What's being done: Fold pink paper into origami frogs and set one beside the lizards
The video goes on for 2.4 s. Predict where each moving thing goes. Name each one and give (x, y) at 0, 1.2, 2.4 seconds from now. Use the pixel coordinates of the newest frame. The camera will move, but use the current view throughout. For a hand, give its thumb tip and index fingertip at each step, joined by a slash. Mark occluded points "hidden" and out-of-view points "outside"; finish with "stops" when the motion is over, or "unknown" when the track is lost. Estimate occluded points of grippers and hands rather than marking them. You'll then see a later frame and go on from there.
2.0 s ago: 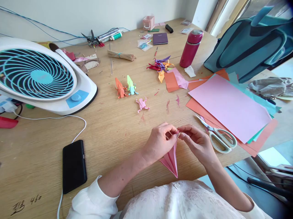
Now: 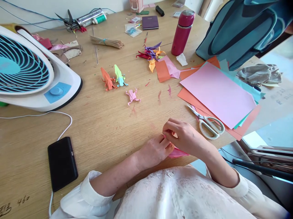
left hand: (167, 147)/(172, 143) (168, 152)/(172, 151) (165, 148)/(174, 143)
right hand: (165, 132)/(166, 136) (190, 159)/(186, 159) (179, 145)/(173, 144)

